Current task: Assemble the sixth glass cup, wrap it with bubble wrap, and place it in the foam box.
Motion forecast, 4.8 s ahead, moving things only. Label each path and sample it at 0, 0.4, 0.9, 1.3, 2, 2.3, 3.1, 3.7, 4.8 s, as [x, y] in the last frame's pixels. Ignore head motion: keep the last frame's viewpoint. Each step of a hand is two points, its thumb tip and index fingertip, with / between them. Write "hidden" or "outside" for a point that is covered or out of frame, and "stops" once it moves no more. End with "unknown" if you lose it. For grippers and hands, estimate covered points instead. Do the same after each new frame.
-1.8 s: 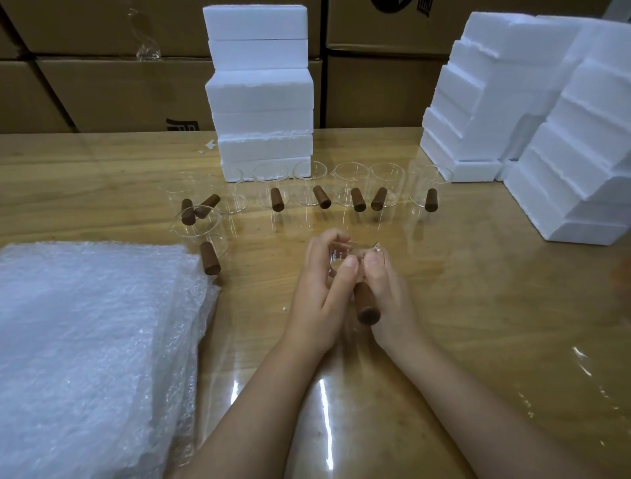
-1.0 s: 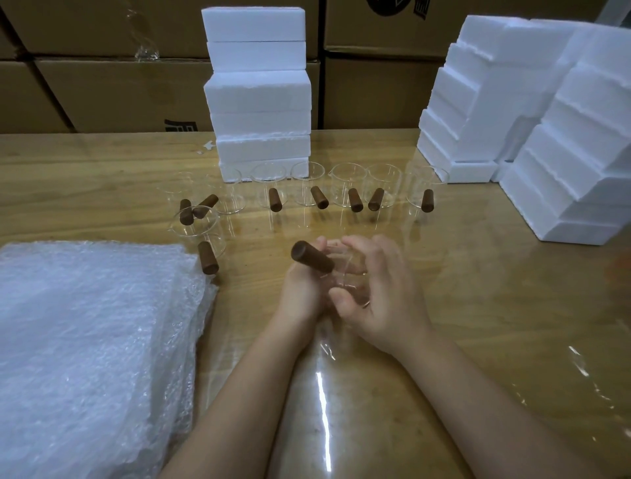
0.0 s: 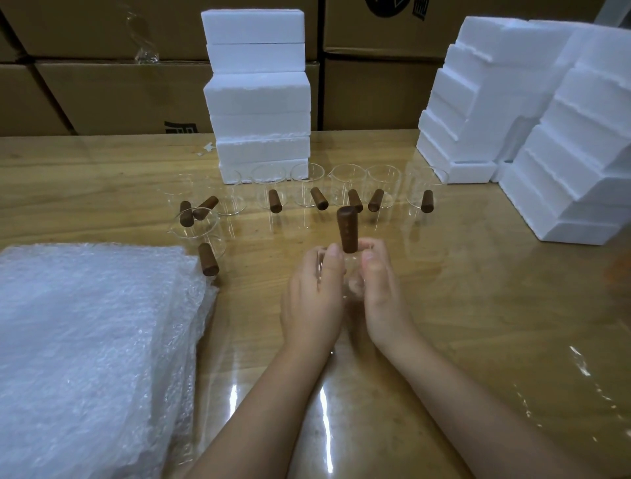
glass cup with wooden handle: [348, 272] [352, 269] [355, 271] [355, 273] [359, 267] [342, 267] [341, 277] [337, 299] [322, 270]
left hand: [335, 244]/[348, 261] [363, 262]/[342, 233] [346, 247]/[358, 251] [335, 245]/[365, 273] [357, 249]/[357, 256] [323, 240]/[355, 250] [316, 227]/[349, 247] [329, 246]/[363, 264] [295, 246]/[326, 241]
right hand: [361, 253]/[342, 246] [374, 242]/[330, 257] [366, 255]/[358, 248] [340, 272]/[364, 234] [373, 247]/[359, 235] [353, 253]/[347, 224] [369, 243]/[368, 271] [346, 284]/[363, 319] [351, 255]/[352, 277]

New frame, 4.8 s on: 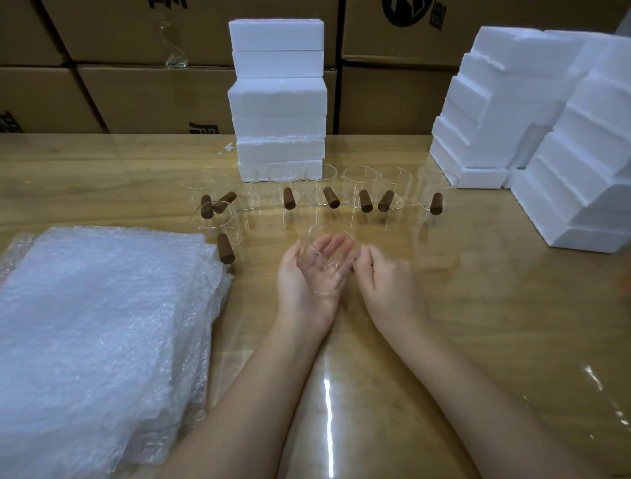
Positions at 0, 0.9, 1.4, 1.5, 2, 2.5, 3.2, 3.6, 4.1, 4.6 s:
glass cup with wooden handle: [330, 259] [347, 256] [346, 259] [345, 260] [345, 262] [345, 262] [343, 257] stops
clear bubble wrap bag: [104, 326] [104, 326] [104, 326] [104, 326] [104, 326] [76, 331] [244, 291] [337, 237] [353, 216] [369, 108]
left hand: [307, 239]/[336, 235] [367, 259]/[337, 216] [362, 274]/[333, 230] [362, 275]/[333, 232] [287, 240]/[278, 217] [179, 272]/[160, 266] [325, 243]/[336, 244] [331, 165]/[328, 147] [283, 182]/[286, 142] [398, 170]/[400, 169]
right hand: [359, 248]/[359, 270] [375, 248]/[371, 250] [377, 249]/[373, 251] [375, 250]/[370, 253] [379, 244]/[371, 249] [385, 242]/[375, 252] [354, 253]/[345, 149] [397, 208]/[394, 215] [404, 186]/[413, 193] [381, 144]/[412, 157]

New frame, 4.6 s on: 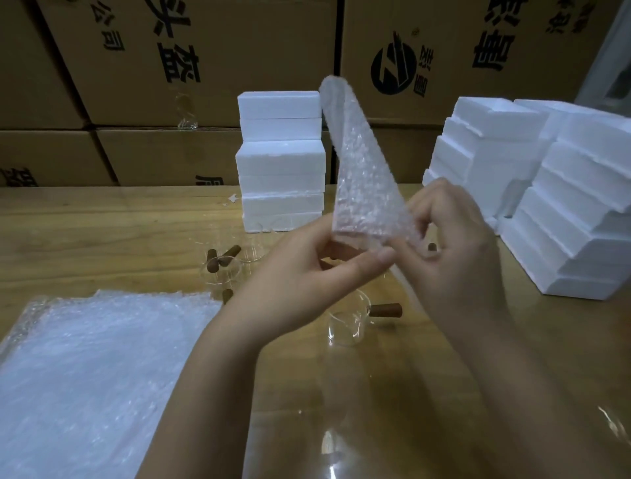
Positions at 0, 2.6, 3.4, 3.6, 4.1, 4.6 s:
glass cup with wooden handle: [347, 317] hidden [349, 324] [360, 310] [387, 247] [361, 250]
clear bubble wrap bag: [367, 188] [337, 331] [322, 299] [318, 293] [325, 295] [368, 270]
left hand: [396, 255]/[397, 250] [320, 226]/[315, 234] [267, 230]/[294, 222] [282, 232]/[290, 219] [309, 244]/[306, 225] [357, 241]/[363, 215]
right hand: [379, 222]/[407, 233] [308, 338]/[299, 312] [380, 326]/[401, 335] [388, 296]/[409, 319] [434, 255]/[442, 285] [366, 260]/[372, 298]

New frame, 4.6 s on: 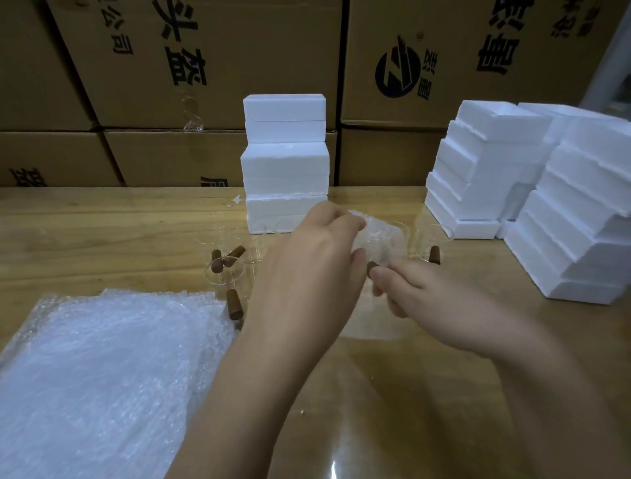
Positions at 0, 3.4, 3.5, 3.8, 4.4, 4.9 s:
glass cup with wooden handle: [363, 252] [300, 243] [286, 237] [303, 241] [368, 265] [387, 265]
clear bubble wrap bag: [370, 272] [354, 269] [339, 262] [343, 316] [373, 320] [394, 307]
left hand: [360, 243]/[365, 217] [296, 184]/[317, 196] [271, 180]/[305, 190] [279, 189]/[298, 211] [380, 241]/[403, 249] [396, 327]/[392, 207]

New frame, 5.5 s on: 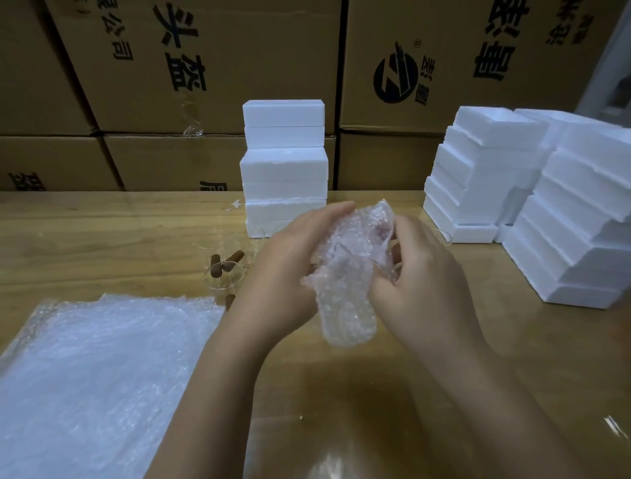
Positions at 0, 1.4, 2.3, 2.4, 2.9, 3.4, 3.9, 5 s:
glass cup with wooden handle: [355, 252] [379, 263] [342, 243] [351, 243] [394, 242] [347, 247] [367, 235] [365, 236]
clear bubble wrap bag: [352, 267] [379, 260] [342, 236] [350, 236] [397, 235] [344, 242] [367, 228] [365, 232]
left hand: [353, 266]/[360, 201] [396, 314]/[390, 205] [317, 244]/[336, 182] [326, 243]/[340, 183] [388, 261]/[378, 202] [328, 245]/[337, 212] [340, 239]/[338, 199] [339, 251]/[340, 249]
right hand: [363, 263]/[372, 246] [388, 245]/[380, 224] [356, 242]/[332, 212] [354, 242]/[340, 214] [387, 254]/[400, 223] [361, 243]/[340, 223] [352, 249]/[370, 188] [357, 256]/[383, 186]

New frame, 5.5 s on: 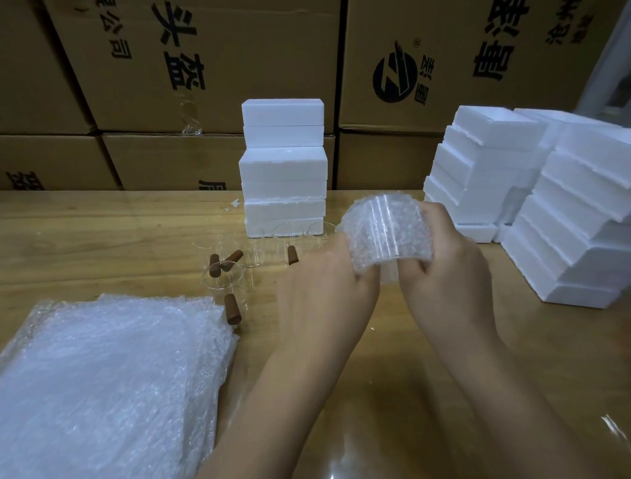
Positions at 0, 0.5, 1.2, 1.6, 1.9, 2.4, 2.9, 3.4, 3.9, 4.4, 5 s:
glass cup with wooden handle: [385, 235] [368, 241] [389, 283] [382, 286] [395, 301] [386, 299] [396, 313] [383, 312] [406, 327] stops
clear bubble wrap bag: [385, 231] [368, 237] [389, 283] [380, 288] [393, 308] [384, 305] [397, 320] [382, 317] [407, 332] [410, 330] [406, 333]
left hand: [371, 241]/[358, 254] [333, 258]/[342, 206] [424, 347]/[425, 204] [431, 316]/[406, 232] [416, 291]/[400, 245] [399, 307]/[387, 248] [410, 324]/[396, 270] [412, 340]/[400, 272] [431, 362]/[413, 289] [417, 345]/[395, 289] [421, 345]/[401, 284]
right hand: [405, 246]/[396, 212] [364, 251]/[370, 223] [367, 254]/[358, 269] [375, 261]/[371, 301] [379, 320]/[366, 318] [368, 304]/[350, 301] [386, 290]/[363, 299] [368, 310]/[346, 277] [399, 298]/[353, 268] [386, 284]/[356, 302] [391, 310]/[408, 323]

